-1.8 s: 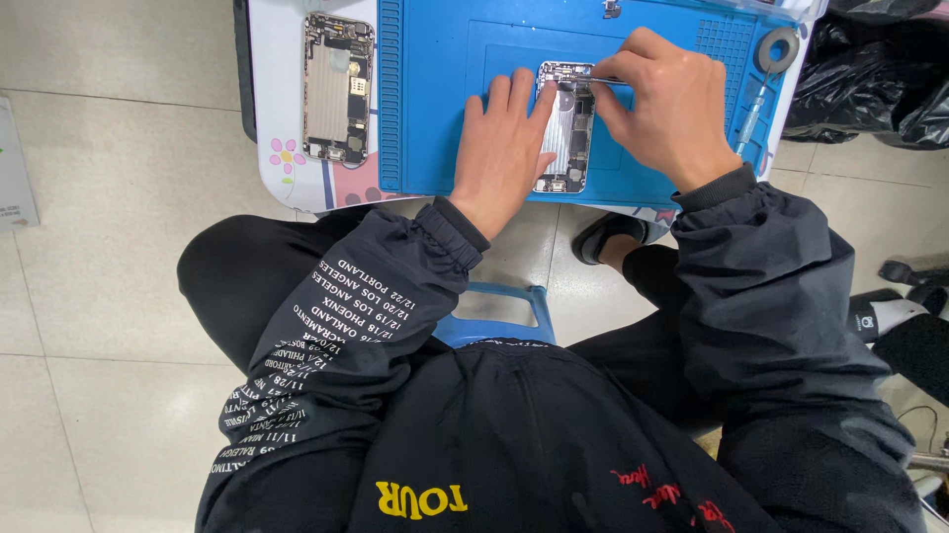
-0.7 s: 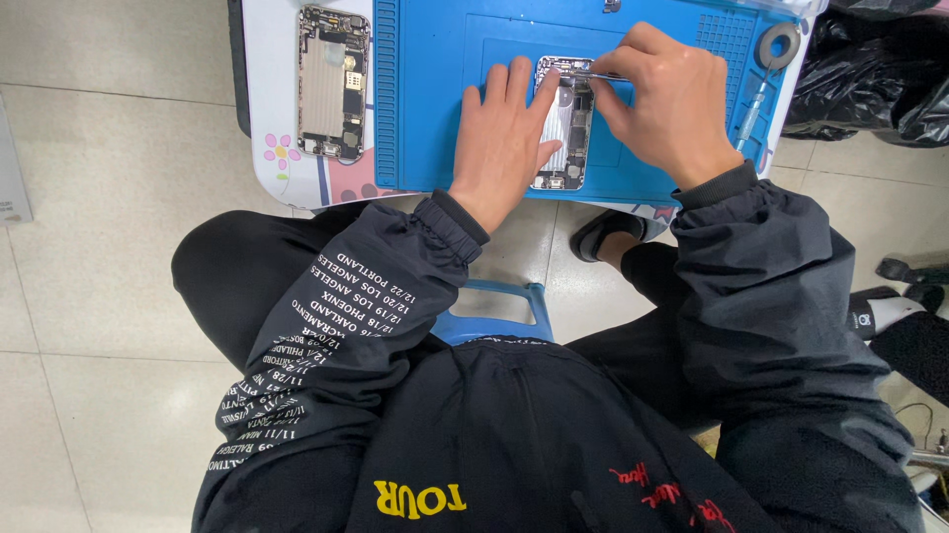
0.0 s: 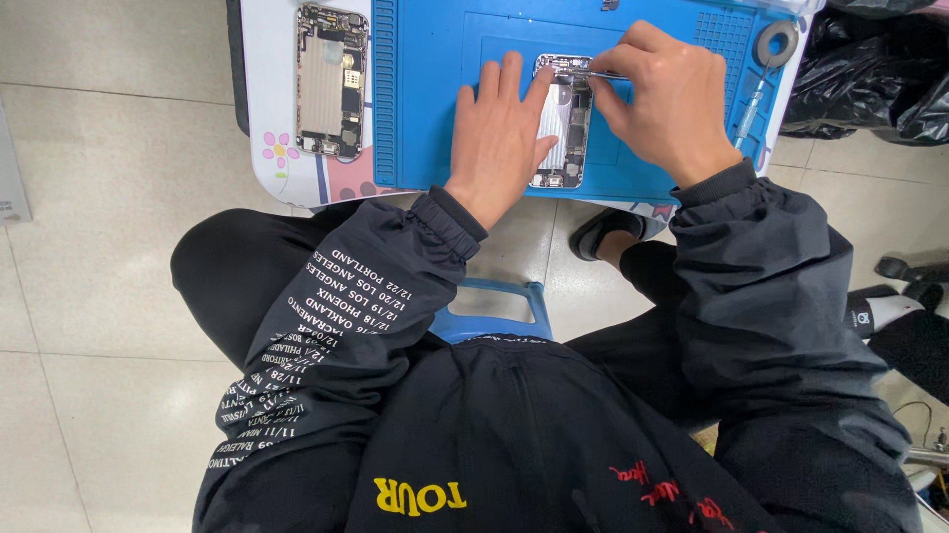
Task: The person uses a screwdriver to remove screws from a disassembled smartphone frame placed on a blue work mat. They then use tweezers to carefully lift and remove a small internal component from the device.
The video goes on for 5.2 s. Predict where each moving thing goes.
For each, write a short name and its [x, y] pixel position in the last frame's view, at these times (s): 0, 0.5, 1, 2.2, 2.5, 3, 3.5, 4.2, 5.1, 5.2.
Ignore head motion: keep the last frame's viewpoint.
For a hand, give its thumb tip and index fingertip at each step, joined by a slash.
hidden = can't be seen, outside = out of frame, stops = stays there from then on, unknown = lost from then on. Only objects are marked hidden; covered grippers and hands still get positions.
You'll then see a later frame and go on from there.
metal tweezers: [607, 77] [607, 74] [685, 64] [704, 96] stops
light blue precision screwdriver: [752, 111] [752, 111] [752, 111] [752, 111] [752, 111] [752, 111] [752, 111] [747, 119] [832, 51] [814, 41]
left hand: [552, 137]/[543, 67] [547, 136]/[542, 66] [546, 136]/[541, 66] [547, 137]/[541, 68] [542, 125]/[536, 65] [492, 1]/[487, 3] [471, 10]/[485, 36] [494, 11]/[500, 40] [483, 19]/[500, 56] [484, 17]/[501, 54]
right hand: [591, 69]/[593, 62] [594, 68]/[594, 61] [685, 69]/[689, 62] [564, 63]/[558, 69] [569, 62]/[561, 73] [569, 68]/[565, 71] [633, 40]/[647, 41] [739, 114]/[759, 122] [812, 50]/[814, 36] [768, 37]/[768, 38]

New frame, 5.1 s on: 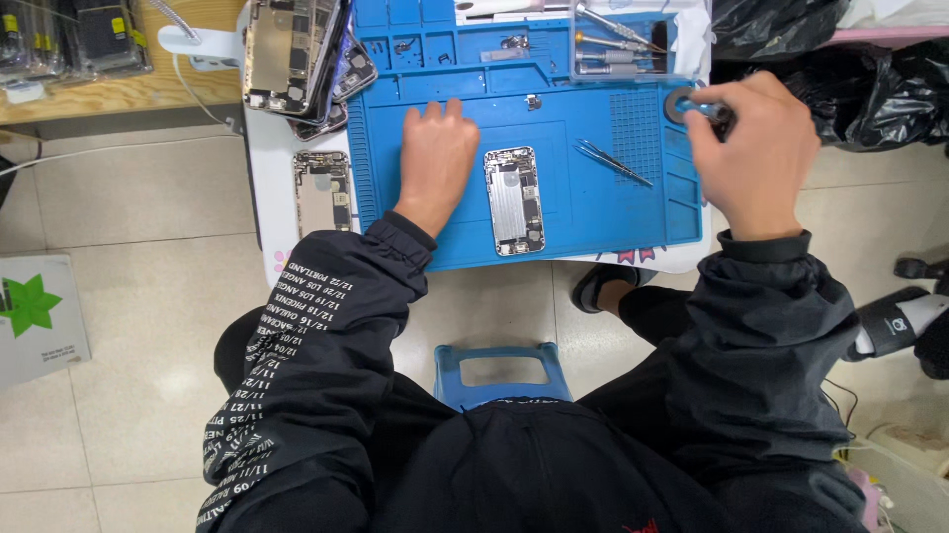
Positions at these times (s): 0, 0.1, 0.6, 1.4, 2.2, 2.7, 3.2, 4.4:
light blue precision screwdriver: [706, 110] [684, 107] [561, 158] [599, 98] [598, 79] [601, 78] [591, 84] [580, 91]
left hand: [438, 134]/[455, 158] [438, 133]/[456, 157] [456, 129]/[453, 127] [497, 144]/[491, 155] [493, 113]/[500, 111] [501, 111]/[508, 106] stops
right hand: [695, 110]/[694, 99] [652, 109]/[654, 109] [554, 163]/[557, 159] [571, 89]/[561, 106] [569, 82]/[567, 87] [571, 81]/[569, 83] [556, 86]/[561, 90] [545, 90]/[550, 96]

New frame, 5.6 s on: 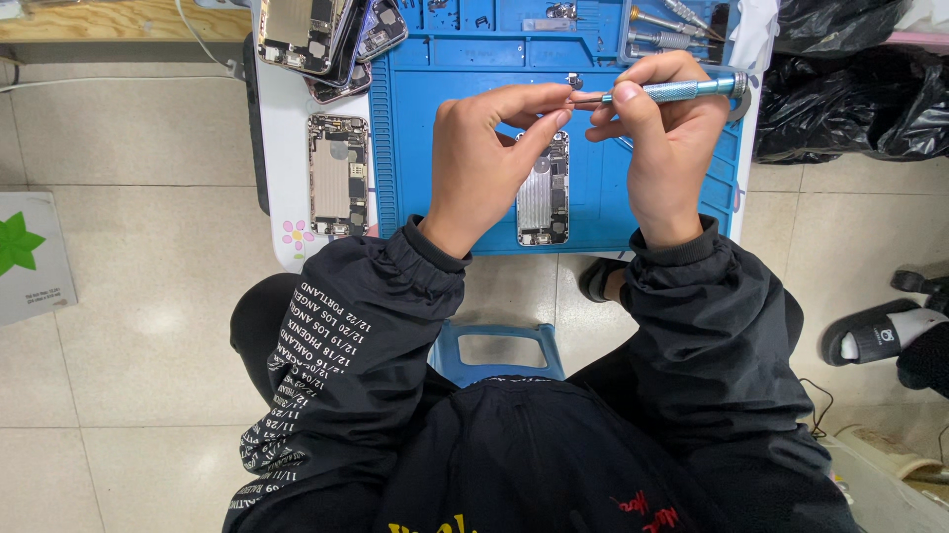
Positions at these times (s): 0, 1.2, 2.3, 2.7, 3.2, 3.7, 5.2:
light blue precision screwdriver: [663, 92] [672, 90] [586, 122] [562, 131] [558, 131] [554, 131] [539, 118]
left hand: [565, 113]/[572, 91] [568, 246]/[562, 200] [573, 249]/[551, 174] stops
right hand: [622, 82]/[622, 88] [630, 87]/[631, 86] [553, 125]/[553, 127] [532, 137]/[533, 133] [531, 136]/[531, 133] [527, 136]/[531, 137] [526, 119]/[525, 109]

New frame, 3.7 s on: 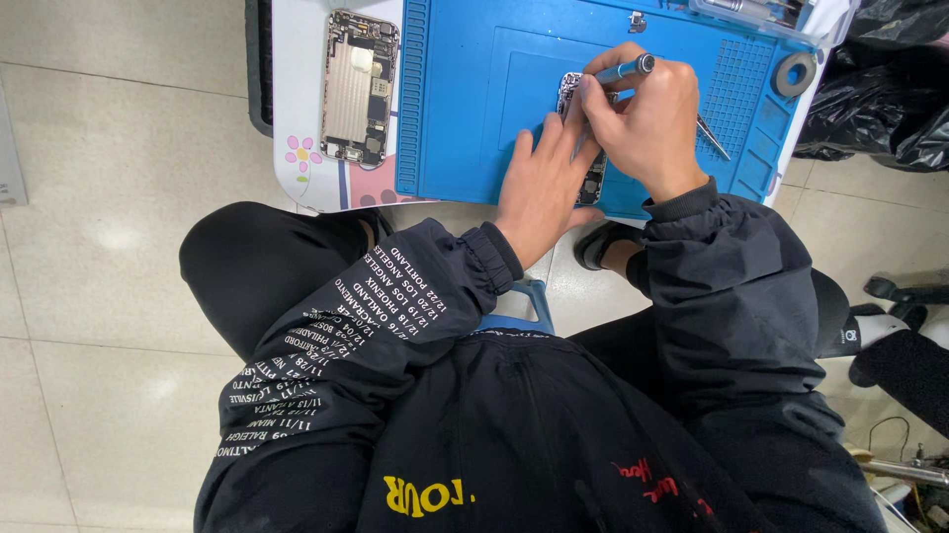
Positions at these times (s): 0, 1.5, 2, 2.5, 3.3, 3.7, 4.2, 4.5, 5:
light blue precision screwdriver: [615, 73] [605, 53] hidden hidden hidden hidden hidden hidden hidden
right hand: [584, 73]/[587, 76] [590, 52]/[590, 39] [595, 45]/[597, 40] [590, 51]/[589, 43] [589, 45]/[601, 42] [583, 49]/[598, 34] [594, 41]/[603, 35] [587, 40]/[601, 44] [585, 42]/[597, 54]

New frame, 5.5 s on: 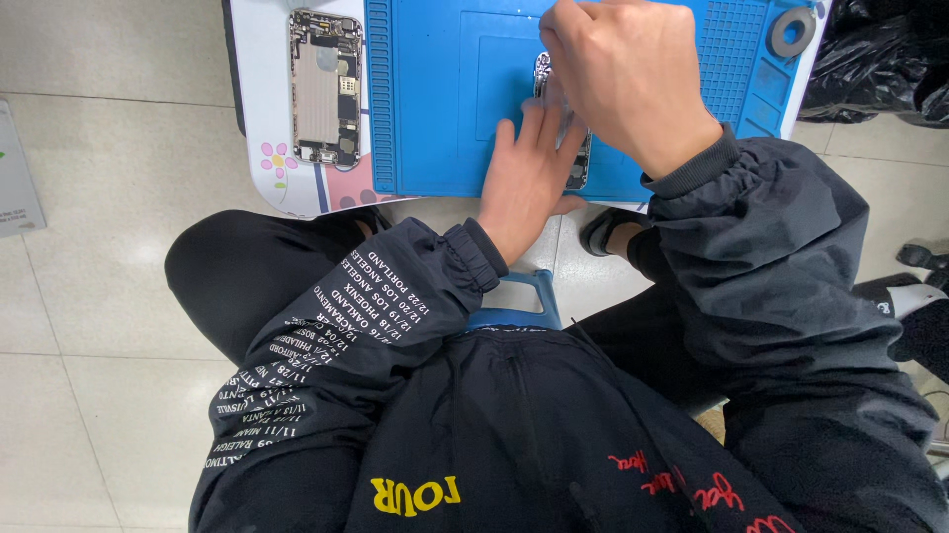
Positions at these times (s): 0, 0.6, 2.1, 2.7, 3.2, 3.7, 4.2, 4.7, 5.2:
light blue precision screwdriver: hidden hidden hidden hidden [677, 27] [684, 42] [705, 14] [702, 12] [722, 12]
left hand: [578, 200]/[576, 110] [579, 200]/[574, 113] [577, 202]/[575, 110] [578, 200]/[575, 109] [577, 203]/[577, 113] [577, 203]/[577, 110] [552, 73]/[546, 72] [542, 65]/[544, 74] [523, 12]/[521, 20]
right hand: [558, 20]/[568, 40] [557, 25]/[557, 28] [571, 17]/[555, 2] [550, 27]/[561, 21] [632, 11]/[660, 4] [660, 15]/[677, 15] outside outside outside

